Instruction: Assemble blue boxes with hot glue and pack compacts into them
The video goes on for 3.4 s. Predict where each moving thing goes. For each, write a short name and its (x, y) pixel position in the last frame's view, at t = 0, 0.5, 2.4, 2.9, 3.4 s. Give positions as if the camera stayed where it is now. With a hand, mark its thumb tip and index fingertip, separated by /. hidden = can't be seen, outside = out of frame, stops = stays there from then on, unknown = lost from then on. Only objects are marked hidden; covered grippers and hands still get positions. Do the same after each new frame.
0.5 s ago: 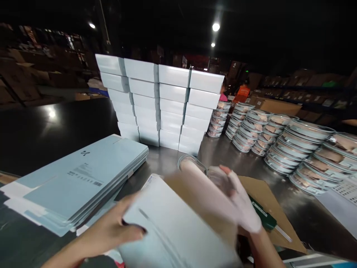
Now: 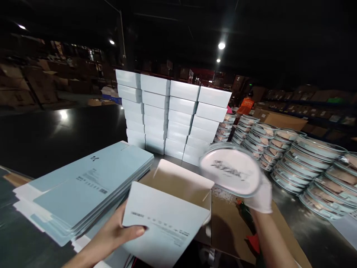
green hot glue gun: (248, 221) (248, 221) (215, 220) hidden hidden
light blue box: (167, 216) (210, 228) (199, 205) (197, 209) (199, 212)
oval clear compact: (230, 170) (228, 207) hidden hidden hidden
left hand: (146, 220)/(150, 190) (191, 225)/(189, 188) (198, 213)/(201, 196) (191, 213)/(193, 193) (183, 221)/(192, 199)
right hand: (252, 168)/(244, 166) (240, 178)/(235, 172) (207, 231)/(206, 234) unknown

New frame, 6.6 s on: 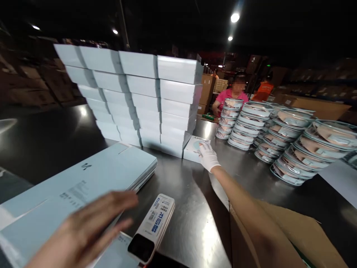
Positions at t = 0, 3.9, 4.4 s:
left hand: (127, 216)/(139, 197) outside outside

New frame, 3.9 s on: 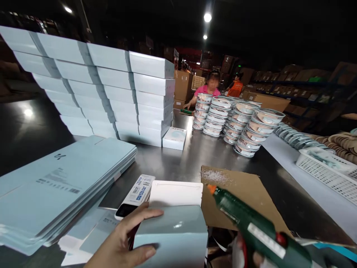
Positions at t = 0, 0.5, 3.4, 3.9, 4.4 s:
light blue box: (173, 227) (177, 235) hidden (234, 148) (193, 188)
oval clear compact: (269, 116) (269, 116) (244, 110) (246, 105) (227, 153)
stack of oval compacts: (255, 136) (255, 136) (233, 141) (232, 133) (230, 119)
left hand: (156, 244)/(159, 213) (156, 252)/(161, 221) unknown

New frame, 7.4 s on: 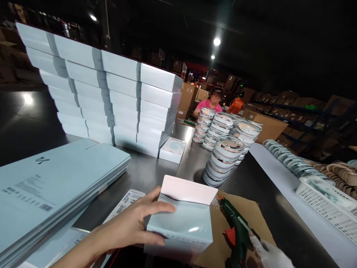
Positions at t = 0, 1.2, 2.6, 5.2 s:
green hot glue gun: (237, 227) (244, 227) (244, 227) (253, 245)
light blue box: (181, 220) hidden (176, 141) (176, 141)
light blue box: hidden hidden (175, 230) (161, 260)
left hand: (161, 245)/(174, 212) (140, 189)/(144, 168) (151, 251)/(167, 200) outside/(147, 241)

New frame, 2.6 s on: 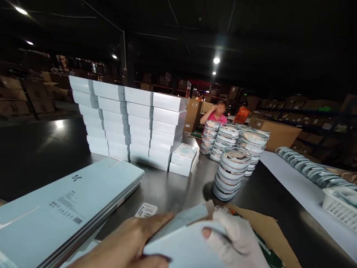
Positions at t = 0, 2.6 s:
green hot glue gun: (267, 252) (271, 267)
light blue box: (187, 242) outside
left hand: (165, 263)/(179, 213) outside/(161, 257)
right hand: (206, 226)/(204, 219) outside

